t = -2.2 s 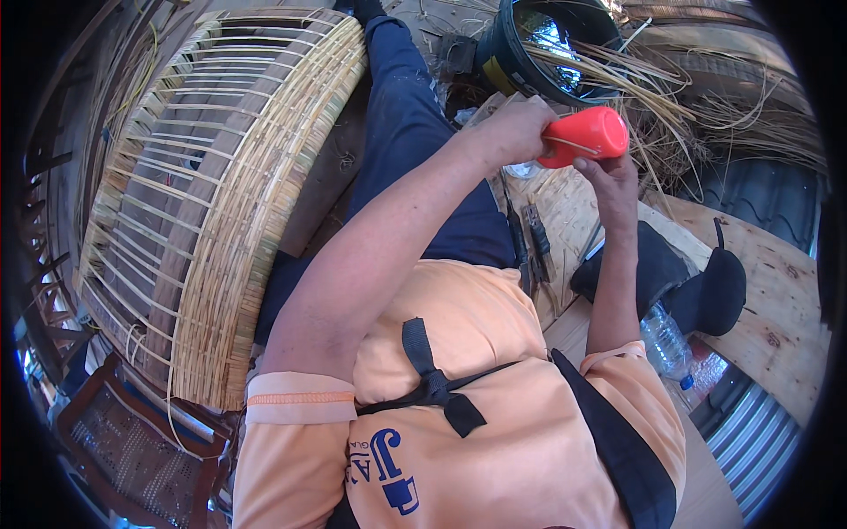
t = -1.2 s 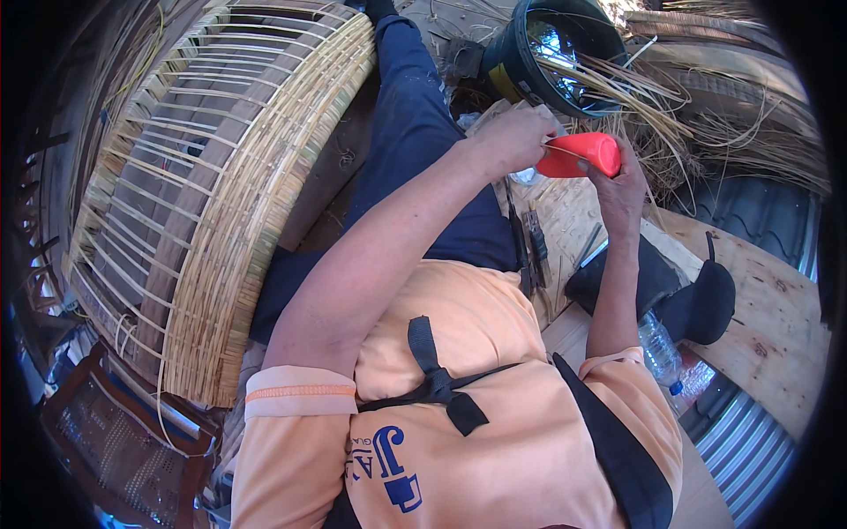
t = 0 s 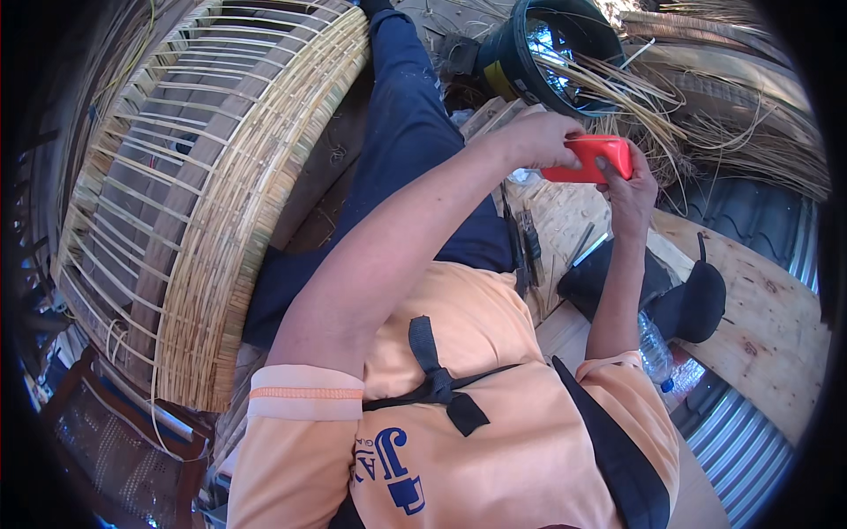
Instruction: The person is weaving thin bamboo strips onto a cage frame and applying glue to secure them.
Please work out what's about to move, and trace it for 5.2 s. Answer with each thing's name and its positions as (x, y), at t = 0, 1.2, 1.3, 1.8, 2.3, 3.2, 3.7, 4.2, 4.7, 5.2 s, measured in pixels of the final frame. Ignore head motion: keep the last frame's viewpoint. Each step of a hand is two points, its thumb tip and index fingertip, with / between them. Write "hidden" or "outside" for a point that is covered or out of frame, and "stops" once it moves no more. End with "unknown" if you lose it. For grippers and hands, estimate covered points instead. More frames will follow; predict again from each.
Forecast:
short thin bamboo stick: (593, 139) (593, 135) (595, 134) (599, 134) (597, 131) (597, 135) (593, 135) (598, 132) (603, 144) (558, 146)
left hand: (577, 162)/(579, 143) (576, 164)/(572, 150) (578, 163)/(574, 149) (580, 159)/(576, 147) (581, 159)/(578, 144) (582, 160)/(579, 145) (577, 161)/(576, 146) (582, 160)/(581, 144) (587, 167)/(584, 146) (511, 150)/(509, 144)
right hand: (598, 157)/(614, 140) (592, 153)/(610, 131) (592, 153)/(610, 131) (594, 151)/(613, 130) (593, 150)/(613, 126) (592, 152)/(611, 129) (587, 157)/(616, 124) (568, 173)/(573, 158) (569, 170)/(574, 157) (562, 170)/(577, 150)

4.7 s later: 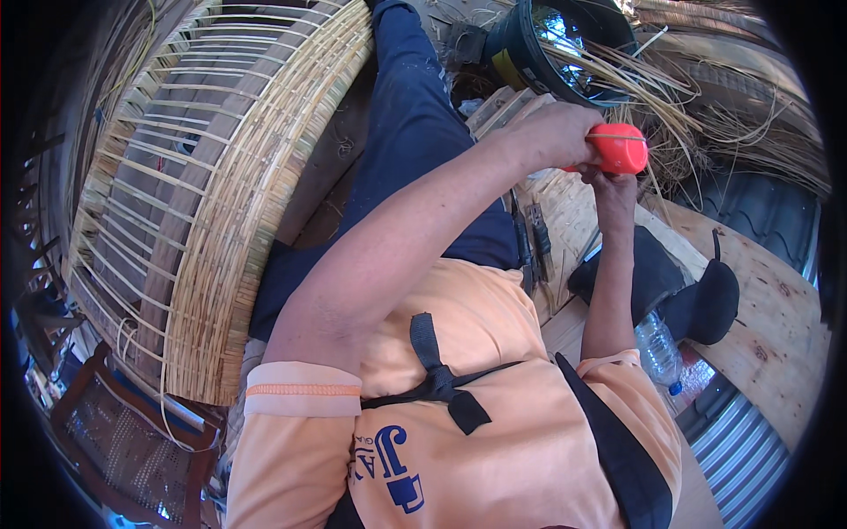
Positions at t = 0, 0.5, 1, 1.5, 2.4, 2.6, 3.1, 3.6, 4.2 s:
red glue bottle: (613, 148) (590, 155) (594, 156) (607, 153) (600, 161) (606, 159) (565, 113) (384, 98) (326, 114)
short thin bamboo stick: (614, 136) (567, 137) (529, 140) (531, 142) (534, 153) (533, 139) (471, 75) (291, 147) hidden
left hand: (597, 160)/(594, 138) (518, 142)/(518, 135) (522, 154)/(520, 147) (529, 150)/(528, 147) (527, 160)/(519, 157) (521, 143)/(517, 142) (462, 53)/(469, 58) (279, 109)/(279, 98) (340, 141)/(301, 102)
right hand: (579, 163)/(584, 149) (571, 163)/(587, 142) (574, 159)/(588, 145) (597, 158)/(600, 150) (601, 163)/(592, 162) (613, 161)/(600, 159) (581, 99)/(568, 119) (386, 72)/(390, 102) (317, 64)/(337, 121)

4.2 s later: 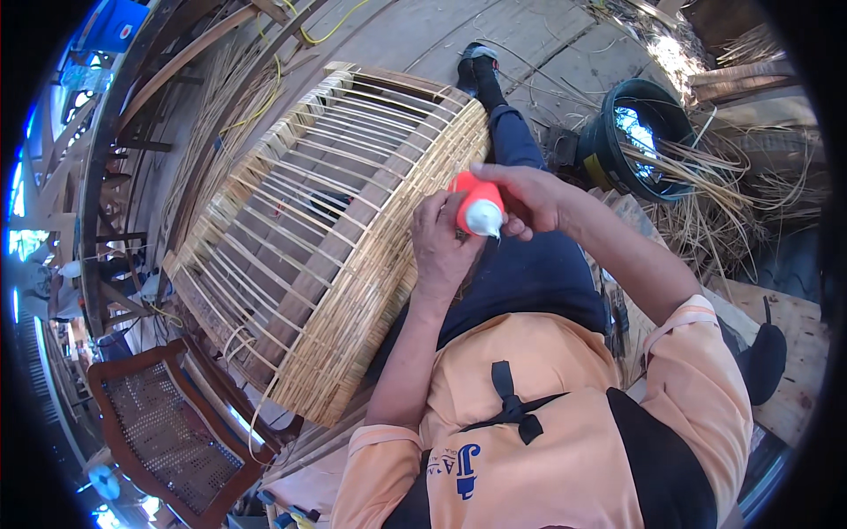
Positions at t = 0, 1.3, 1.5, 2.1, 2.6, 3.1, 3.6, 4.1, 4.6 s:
red glue bottle: (478, 206) (347, 238) (347, 244) (406, 251) (417, 265) (428, 273) (458, 321) stops
short thin bamboo stick: hidden (503, 214) (506, 184) (538, 145) (494, 185) (498, 195) (535, 259) (534, 287) (534, 285)
left hand: (483, 228)/(459, 194) (334, 250)/(331, 207) (305, 259)/(325, 203) (443, 270)/(404, 227) (454, 275)/(406, 243) (464, 286)/(418, 250) (482, 328)/(453, 296) stops
right hand: (475, 168)/(488, 213) (512, 226)/(498, 216) (519, 201)/(507, 193) (549, 142)/(544, 118) (493, 192)/(491, 151) (487, 214)/(484, 188) (510, 282)/(510, 277) (499, 306)/(498, 298) (528, 289)/(528, 280)

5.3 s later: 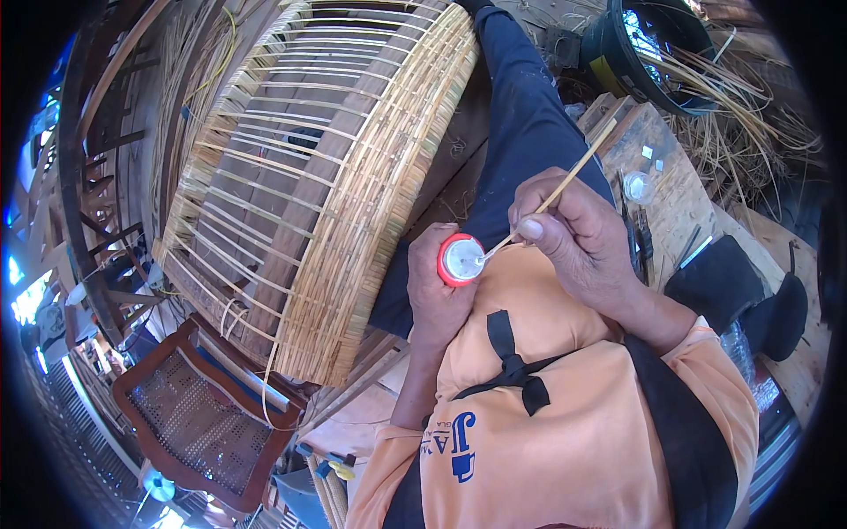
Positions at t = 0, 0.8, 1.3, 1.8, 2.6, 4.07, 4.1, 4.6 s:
red glue bottle: (459, 259) (465, 258) (462, 260) (460, 259) (463, 256) (431, 254) (432, 255) (433, 263)
short thin bamboo stick: (551, 193) (543, 235) (569, 210) (567, 207) (542, 238) (502, 231) (504, 231) (494, 231)
left hand: (479, 263)/(450, 229) (482, 263)/(454, 231) (482, 264)/(454, 230) (476, 263)/(450, 232) (474, 260)/(453, 225) (435, 271)/(434, 233) (436, 272)/(435, 234) (447, 286)/(440, 240)
right hand: (521, 227)/(526, 219) (507, 253)/(508, 238) (532, 242)/(537, 226) (532, 232)/(537, 222) (513, 254)/(507, 242) (534, 233)/(533, 227) (530, 234)/(530, 231) (526, 235)/(530, 224)

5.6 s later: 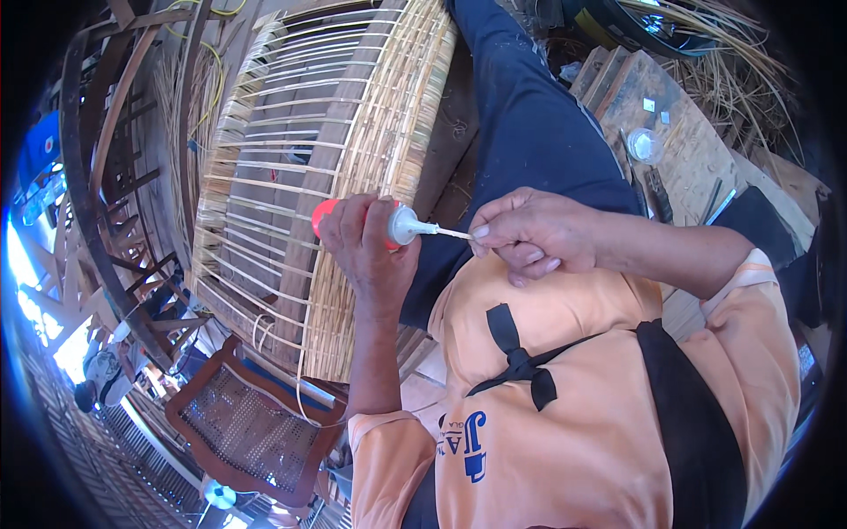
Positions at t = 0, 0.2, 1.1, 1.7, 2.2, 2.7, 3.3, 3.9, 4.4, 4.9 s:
red glue bottle: (368, 222) (377, 221) (400, 226) (350, 196) (367, 180) (420, 129) (604, 93) (732, 105) (711, 137) outside
short thin bamboo stick: (462, 235) (446, 240) (453, 213) (600, 24) (646, 61) (652, 75) (655, 82) stops
left hand: (407, 222)/(391, 203) (410, 224)/(396, 203) (416, 242)/(408, 203) (378, 208)/(347, 168) (396, 195)/(364, 152) (443, 140)/(376, 87) (639, 145)/(576, 47) (555, 122)/(544, 78) (482, 177)/(479, 160) (454, 207)/(454, 191)
right hand: (477, 240)/(484, 259) (458, 250)/(463, 264) (507, 217)/(484, 201) (632, 60)/(624, 54) (670, 85)/(666, 77) (674, 101)/(672, 93) (649, 120)/(611, 122) (779, 125)/(744, 82) (736, 144)/(714, 132) outside

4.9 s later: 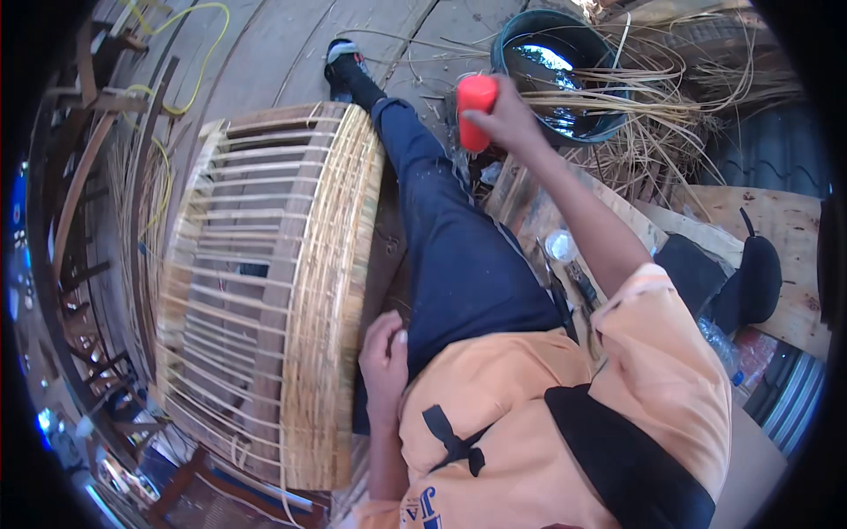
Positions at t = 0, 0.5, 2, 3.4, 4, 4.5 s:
red glue bottle: (475, 112) (468, 166) hidden hidden hidden (454, 202)
left hand: (397, 336)/(395, 322) (392, 351)/(391, 340) (316, 486)/(317, 475) (299, 488)/(304, 475) (308, 484)/(310, 479) (292, 397)/(280, 389)
right hand: (469, 114)/(494, 80) (455, 162)/(471, 145) (308, 298)/(298, 285) (308, 331)/(297, 326) (320, 351)/(305, 345) (527, 213)/(523, 199)

